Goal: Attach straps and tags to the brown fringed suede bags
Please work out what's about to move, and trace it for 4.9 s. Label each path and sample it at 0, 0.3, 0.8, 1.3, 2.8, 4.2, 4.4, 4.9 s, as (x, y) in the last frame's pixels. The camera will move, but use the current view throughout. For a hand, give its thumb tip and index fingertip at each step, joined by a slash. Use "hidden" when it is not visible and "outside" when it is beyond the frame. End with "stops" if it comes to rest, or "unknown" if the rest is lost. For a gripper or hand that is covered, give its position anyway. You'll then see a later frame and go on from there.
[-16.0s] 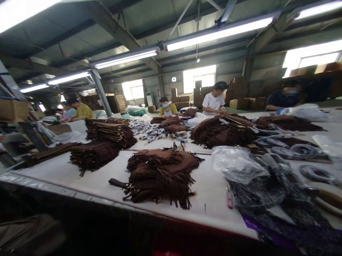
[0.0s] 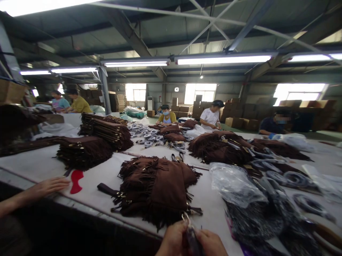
left hand: (188, 221)/(190, 227) (183, 217)/(188, 223) (186, 211)/(185, 215) (187, 215)/(185, 222) (171, 220)/(172, 220) (183, 239)/(181, 234) (181, 236)/(178, 232) (187, 219)/(183, 236)
right hand: (192, 231)/(192, 244) (191, 226)/(191, 238) (193, 230)/(193, 242) (187, 217)/(187, 227) (188, 239)/(190, 243) (187, 240)/(185, 238) stops

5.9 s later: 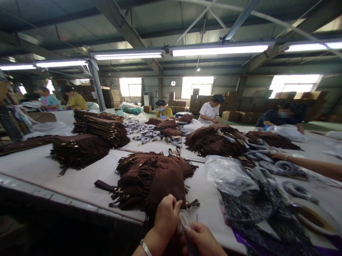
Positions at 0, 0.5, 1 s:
left hand: (179, 202)/(177, 209) (181, 221)/(183, 216) (175, 227)/(177, 225)

